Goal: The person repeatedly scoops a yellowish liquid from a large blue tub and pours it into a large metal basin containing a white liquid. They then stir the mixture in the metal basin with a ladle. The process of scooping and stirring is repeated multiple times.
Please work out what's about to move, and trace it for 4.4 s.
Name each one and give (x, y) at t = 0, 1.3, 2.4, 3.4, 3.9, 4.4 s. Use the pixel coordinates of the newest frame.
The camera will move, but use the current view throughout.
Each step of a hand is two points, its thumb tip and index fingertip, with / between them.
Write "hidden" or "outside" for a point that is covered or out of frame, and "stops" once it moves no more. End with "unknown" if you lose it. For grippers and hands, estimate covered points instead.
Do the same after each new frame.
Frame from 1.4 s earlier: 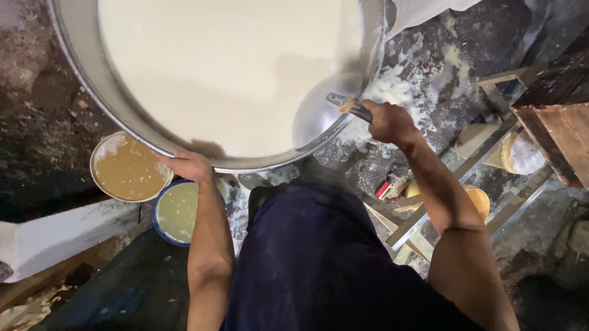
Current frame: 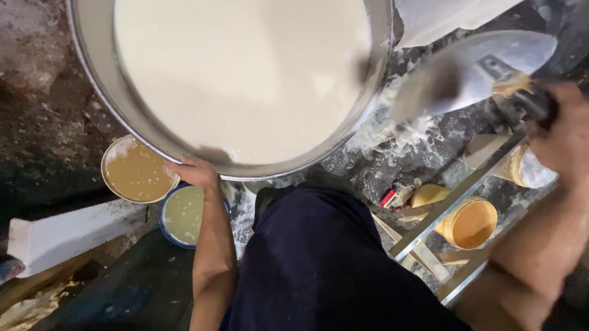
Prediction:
large metal ladle with dark handle: (479, 74) (403, 66) (400, 66) (400, 68) (383, 64) (181, 106)
left hand: (182, 157)/(165, 159) (183, 159)/(165, 160) (181, 159)/(160, 160) (181, 159)/(161, 160) (186, 163)/(167, 161) (127, 307)/(118, 311)
right hand: (523, 123)/(539, 89) (370, 143)/(367, 141) (361, 139)/(361, 141) (361, 141)/(361, 143) (361, 142)/(363, 146) (236, 195)/(236, 190)

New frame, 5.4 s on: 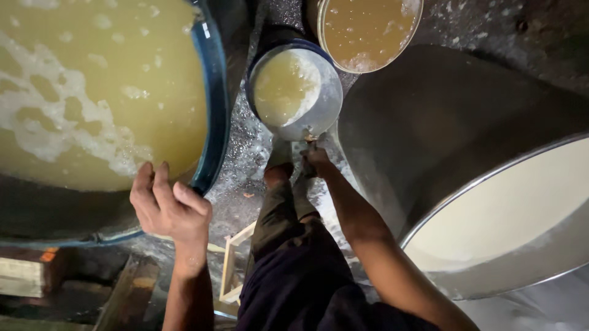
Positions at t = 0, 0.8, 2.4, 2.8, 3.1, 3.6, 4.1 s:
large metal ladle with dark handle: (296, 94) (350, 158) outside (403, 311) (429, 298) (390, 305) (443, 317)
left hand: (173, 179)/(161, 162) (208, 150)/(195, 139) unknown
right hand: (300, 149)/(302, 152) (324, 229)/(325, 232) (445, 326)/(447, 330) (381, 300)/(380, 300) (385, 295)/(382, 294) (365, 300)/(364, 300) (386, 313)/(383, 313)

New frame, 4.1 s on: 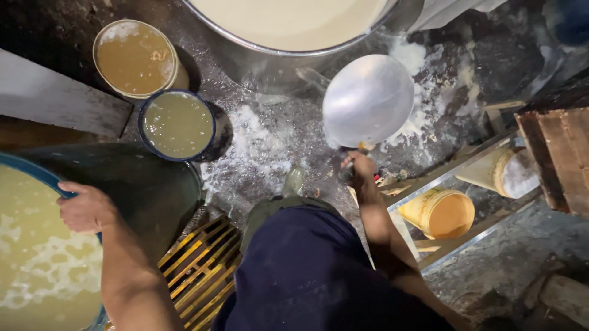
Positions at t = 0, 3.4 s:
right hand: (351, 153)/(349, 156) (332, 211)/(329, 212)

